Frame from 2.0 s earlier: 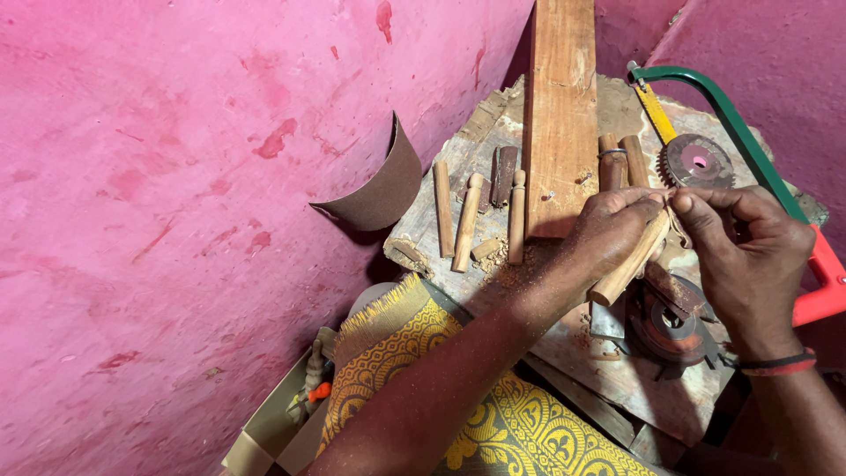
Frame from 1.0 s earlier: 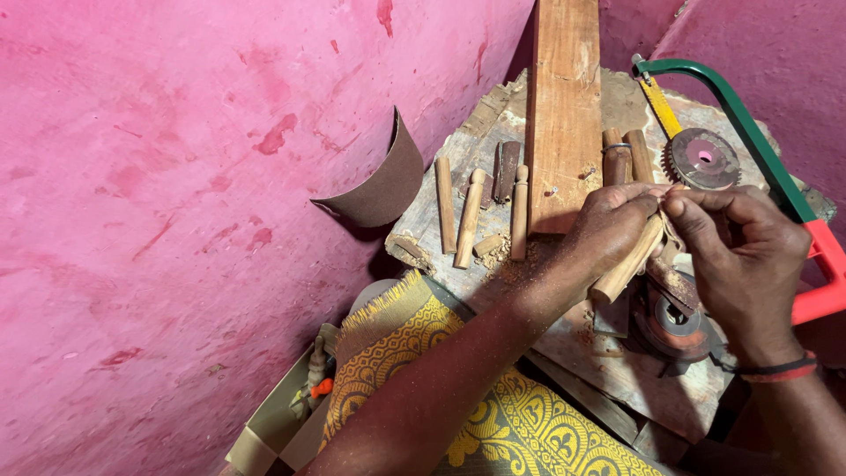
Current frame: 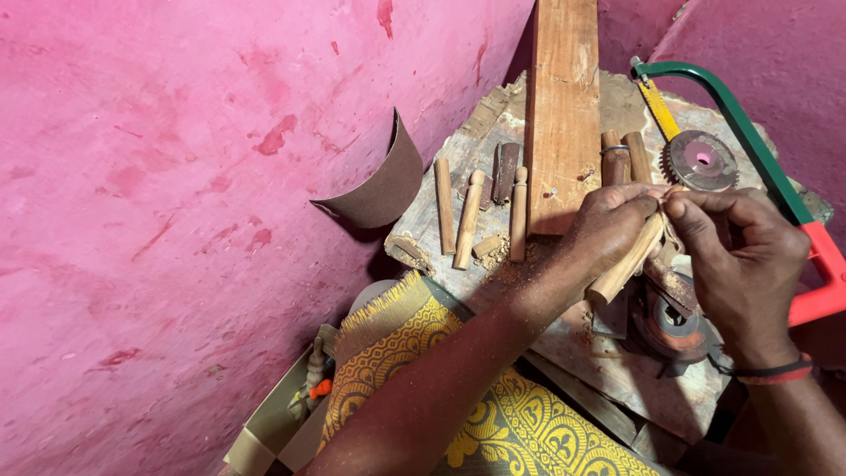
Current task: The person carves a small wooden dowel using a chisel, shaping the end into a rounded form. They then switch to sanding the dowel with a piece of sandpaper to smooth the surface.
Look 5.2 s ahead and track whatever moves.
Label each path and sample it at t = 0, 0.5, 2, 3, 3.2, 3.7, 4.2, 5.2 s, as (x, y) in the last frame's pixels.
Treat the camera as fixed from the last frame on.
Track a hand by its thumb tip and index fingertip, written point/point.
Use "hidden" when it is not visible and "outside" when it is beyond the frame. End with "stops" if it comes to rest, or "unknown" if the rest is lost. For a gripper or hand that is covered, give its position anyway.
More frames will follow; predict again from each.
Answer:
right hand: (676, 205)/(685, 200) (689, 198)/(694, 193) (683, 187)/(689, 191) (682, 196)/(691, 192) (679, 202)/(689, 198) (678, 199)/(687, 199) (686, 198)/(695, 196) (678, 200)/(684, 204)

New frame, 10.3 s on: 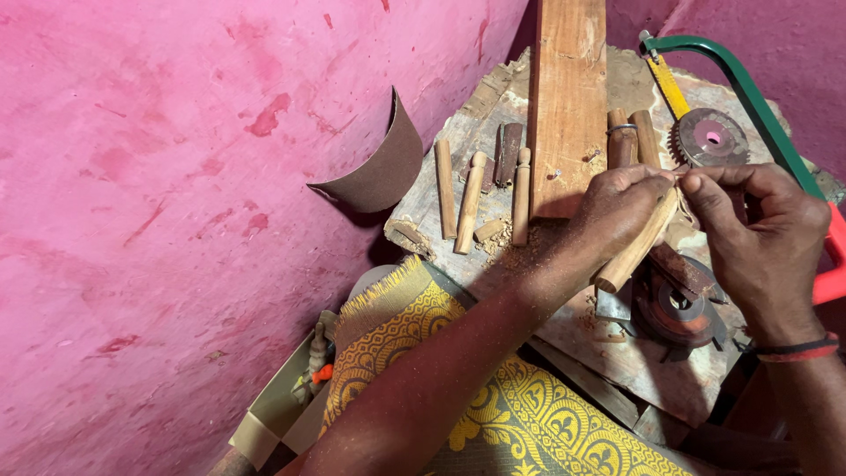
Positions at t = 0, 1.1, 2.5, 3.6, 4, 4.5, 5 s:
right hand: (693, 179)/(701, 177) (693, 178)/(698, 176) (687, 184)/(689, 185) (685, 185)/(687, 179) (684, 186)/(687, 181) stops

